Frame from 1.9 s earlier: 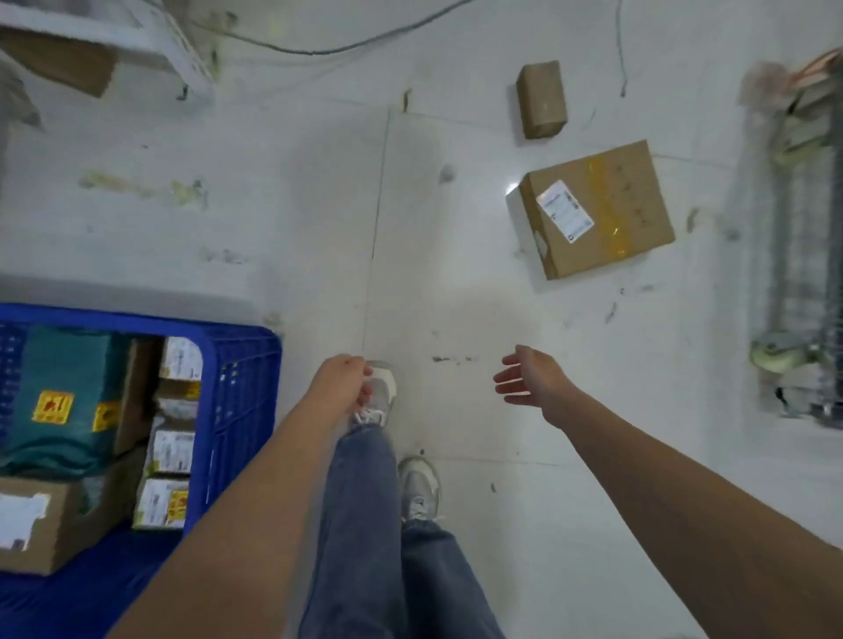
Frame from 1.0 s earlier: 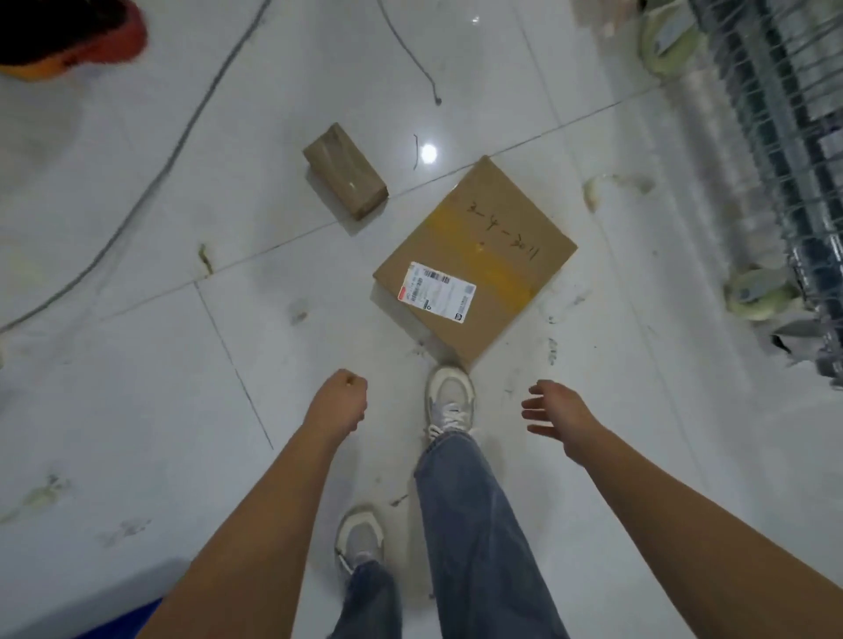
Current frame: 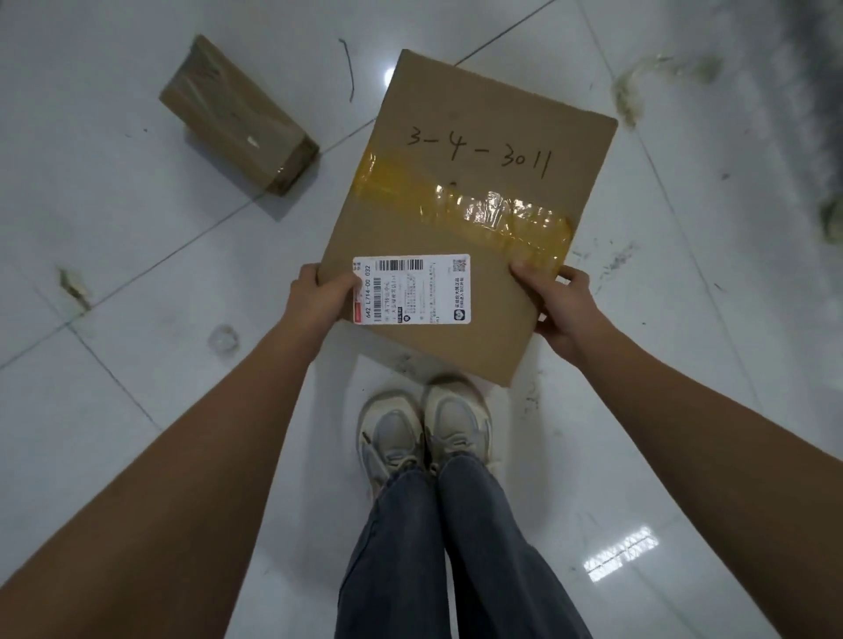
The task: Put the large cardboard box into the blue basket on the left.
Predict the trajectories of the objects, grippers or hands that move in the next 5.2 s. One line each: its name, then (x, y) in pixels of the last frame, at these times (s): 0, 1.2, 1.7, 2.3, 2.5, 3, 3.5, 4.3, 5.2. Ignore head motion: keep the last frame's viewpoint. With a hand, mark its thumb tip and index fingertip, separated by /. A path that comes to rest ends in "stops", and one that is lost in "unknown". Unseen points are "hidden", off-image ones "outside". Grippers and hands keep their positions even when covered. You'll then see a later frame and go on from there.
large flat cardboard box with yellow tape: (464, 213) hidden hidden outside outside outside outside outside outside
right hand: (509, 264)/(541, 266) (786, 279)/(594, 373) unknown

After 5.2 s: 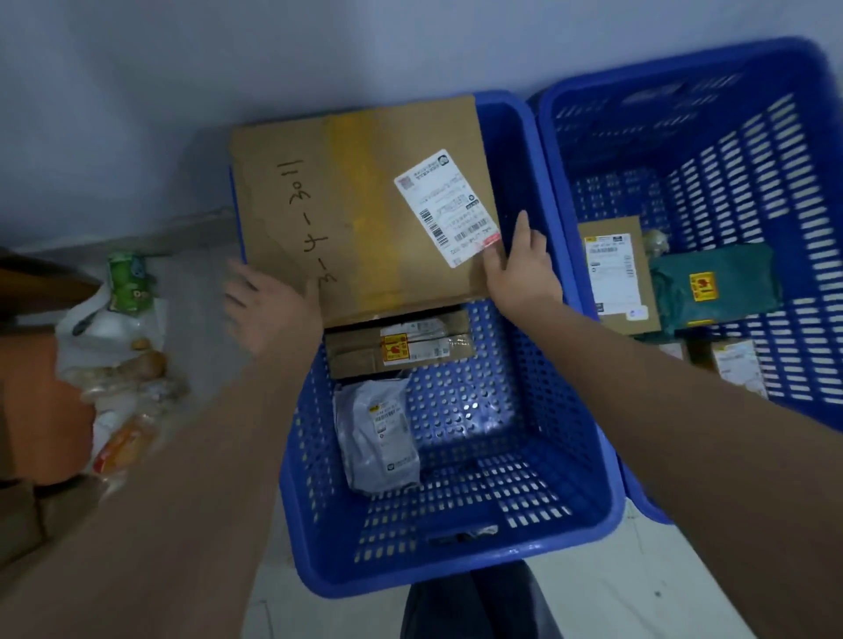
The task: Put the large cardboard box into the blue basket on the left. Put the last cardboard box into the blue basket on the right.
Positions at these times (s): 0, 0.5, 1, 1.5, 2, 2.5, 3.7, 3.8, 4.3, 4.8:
large flat cardboard box with yellow tape: (365, 211) (311, 214) stops
left hand: (313, 279)/(233, 265) (584, 384)/(561, 361) outside outside outside outside outside outside outside outside
right hand: (490, 243)/(528, 207) (753, 410)/(738, 403) outside outside outside outside outside outside outside outside

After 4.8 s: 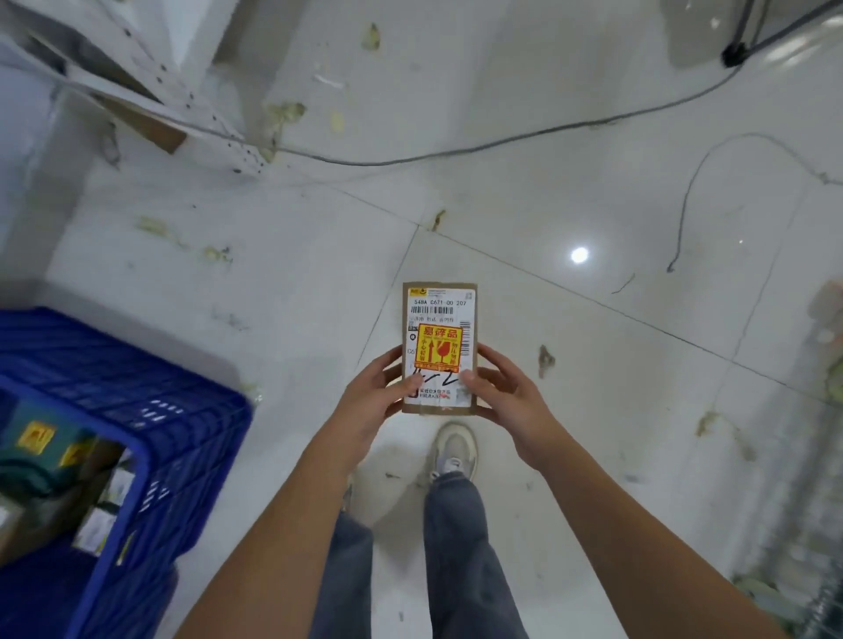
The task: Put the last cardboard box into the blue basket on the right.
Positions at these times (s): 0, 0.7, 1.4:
small cardboard box with fragile sticker: (440, 348) (93, 486) (103, 510)
left hand: (424, 381)/(412, 349) (74, 538)/(76, 508) (96, 538)/(100, 526)
right hand: (461, 374)/(470, 344) (83, 510)/(110, 470) (98, 512)/(109, 500)

